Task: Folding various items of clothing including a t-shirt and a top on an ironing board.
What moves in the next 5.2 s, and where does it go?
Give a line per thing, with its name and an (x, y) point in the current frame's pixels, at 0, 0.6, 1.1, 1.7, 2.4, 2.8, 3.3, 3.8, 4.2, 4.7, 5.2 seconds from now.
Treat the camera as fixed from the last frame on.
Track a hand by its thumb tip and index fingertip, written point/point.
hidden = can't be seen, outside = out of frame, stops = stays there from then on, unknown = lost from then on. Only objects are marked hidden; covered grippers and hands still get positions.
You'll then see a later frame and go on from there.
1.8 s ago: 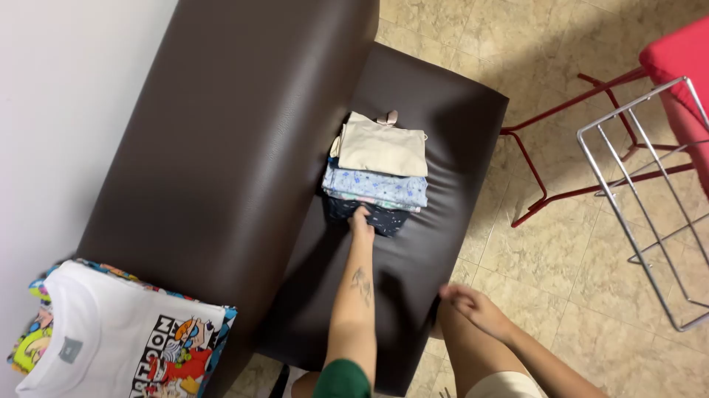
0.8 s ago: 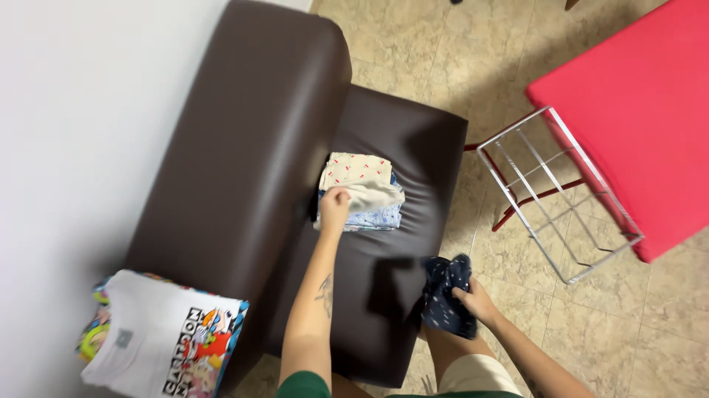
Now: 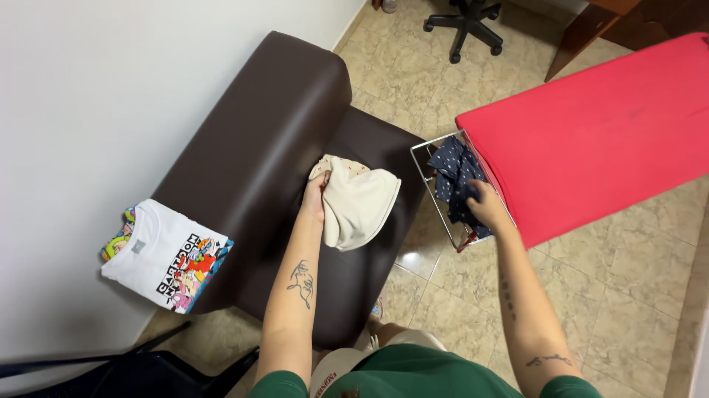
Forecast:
cream camisole top: (358, 206) (401, 288) (510, 335) (669, 269) (687, 212) (622, 167) (619, 65) (632, 98) (640, 94) (656, 68) outside
left hand: (329, 172)/(326, 179) (399, 253)/(403, 250) (493, 291)/(500, 282) (658, 232)/(666, 227) outside (586, 129)/(576, 125) (628, 35)/outside (620, 158)/(603, 141) (617, 145)/(609, 139) (632, 88)/(628, 80) outside
right hand: (469, 201)/(469, 179) (439, 284)/(431, 271) (538, 310)/(536, 295) outside outside (707, 169)/(695, 173) outside/(689, 69) outside outside outside outside

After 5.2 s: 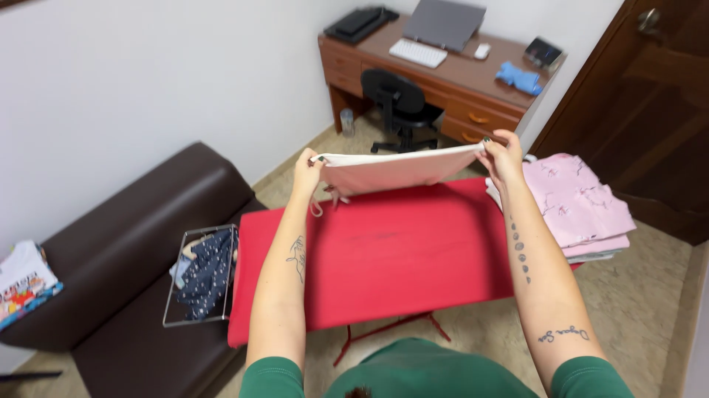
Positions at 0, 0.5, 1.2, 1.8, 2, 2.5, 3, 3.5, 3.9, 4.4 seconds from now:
cream camisole top: (397, 171) (387, 157) (377, 201) (386, 224) (389, 249) (395, 266) (392, 267) (391, 269) (394, 269) (401, 280)
left hand: (322, 159)/(319, 161) (282, 113)/(283, 118) (264, 118)/(270, 124) (314, 257)/(316, 253) (331, 299)/(331, 297) (332, 342)/(337, 337) (345, 321)/(348, 323) (315, 227)/(314, 213) (303, 225)/(306, 222) (333, 221)/(324, 230)
right hand: (487, 140)/(491, 134) (514, 100)/(513, 95) (471, 93)/(472, 90) (477, 254)/(477, 249) (480, 295)/(480, 290) (502, 342)/(501, 338) (490, 327)/(479, 326) (437, 218)/(439, 214) (439, 202)/(445, 201) (437, 200)/(450, 207)

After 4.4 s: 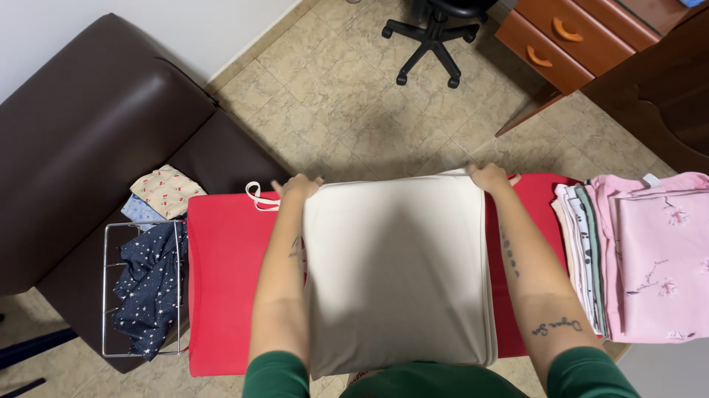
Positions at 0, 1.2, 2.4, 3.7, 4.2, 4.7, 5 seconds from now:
cream camisole top: (399, 271) (398, 282) (392, 282) (400, 285) (404, 284) (399, 253) (396, 245)
left hand: (320, 179)/(307, 187) (312, 205)/(299, 182) (354, 300)/(343, 274) (323, 351)/(335, 329) (314, 350)/(315, 340) (304, 278)/(300, 272) (303, 252)/(295, 251)
right hand: (470, 164)/(483, 174) (472, 216)/(491, 191) (447, 310)/(462, 284) (485, 353)/(466, 335) (516, 344)/(509, 333) (524, 264)/(519, 256) (510, 244)/(507, 241)

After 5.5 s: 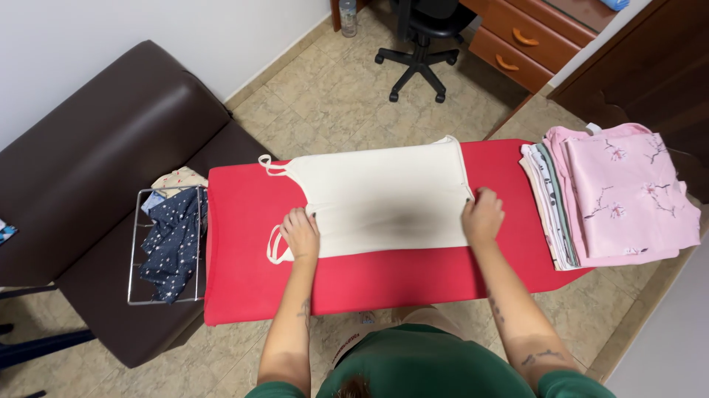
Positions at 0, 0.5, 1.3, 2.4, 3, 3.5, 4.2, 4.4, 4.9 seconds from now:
cream camisole top: (385, 201) (385, 200) (380, 201) (386, 204) (397, 231) (402, 235) (402, 240) (400, 237) (395, 239)
left hand: (314, 215)/(305, 211) (319, 210)/(322, 202) (335, 231)/(334, 208) (302, 244)/(311, 229) (314, 283)/(320, 268) (287, 298)/(288, 279) (352, 280)/(356, 258) (383, 282)/(385, 259) (342, 268)/(341, 244)
right hand: (470, 200)/(479, 189) (460, 193)/(455, 183) (444, 225)/(446, 199) (487, 238)/(473, 226) (496, 286)/(479, 269) (506, 293)/(486, 275) (470, 278)/(460, 267) (449, 268)/(446, 243) (471, 266)/(494, 242)

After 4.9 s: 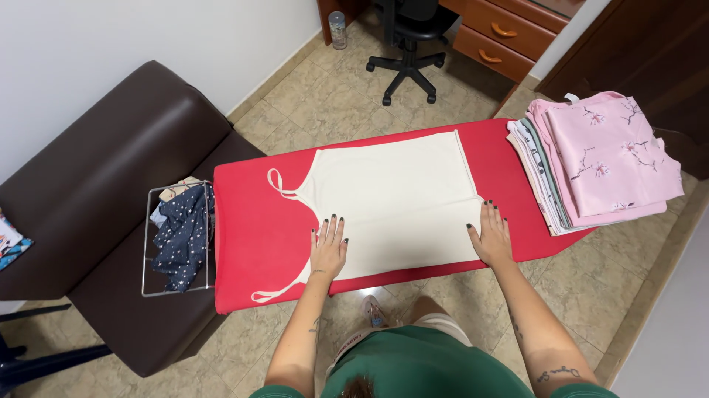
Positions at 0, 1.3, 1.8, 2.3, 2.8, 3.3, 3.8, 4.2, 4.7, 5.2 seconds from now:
cream camisole top: (392, 208) (399, 207) (401, 211) (408, 220) (403, 220) (400, 226) (405, 225) (403, 226) (403, 223) (395, 224)
left hand: (345, 241)/(341, 218) (324, 162)/(325, 148) (320, 185)/(322, 180) (333, 226)/(336, 218) (340, 236)/(342, 226) (336, 199)/(335, 193) (363, 194)/(371, 179) (444, 203)/(449, 182) (444, 203)/(452, 184) (307, 201)/(310, 187)
right hand: (468, 225)/(487, 200) (456, 136)/(451, 131) (473, 150)/(468, 147) (491, 191)/(486, 187) (482, 200)/(476, 197) (471, 170)/(463, 167) (478, 164)/(468, 163) (467, 177)/(470, 167) (466, 172)/(468, 173) (465, 194)/(467, 198)

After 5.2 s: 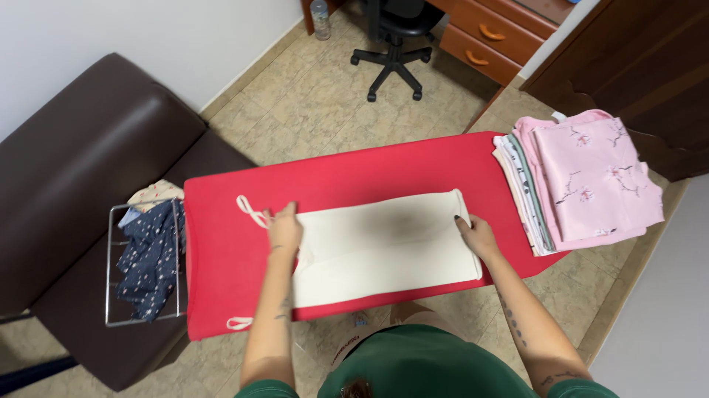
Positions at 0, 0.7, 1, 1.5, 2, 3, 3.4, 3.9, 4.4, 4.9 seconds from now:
cream camisole top: (382, 247) (380, 249) (385, 251) (384, 247) (385, 224) (387, 244) stops
left hand: (291, 218)/(295, 203) (256, 236)/(255, 222) (332, 264)/(332, 244) (317, 246)/(317, 237) (302, 183)/(303, 177) (313, 252)/(307, 232) (314, 253)/(301, 229) (311, 259)/(305, 258) stops
right hand: (455, 219)/(457, 221) (459, 228)/(463, 223) (461, 227)/(464, 230) (460, 226)/(454, 219) (452, 150)/(446, 147) (460, 227)/(453, 207) (465, 234)/(447, 204) (466, 242)/(472, 234) (476, 240)/(478, 238) (475, 243)/(479, 241)

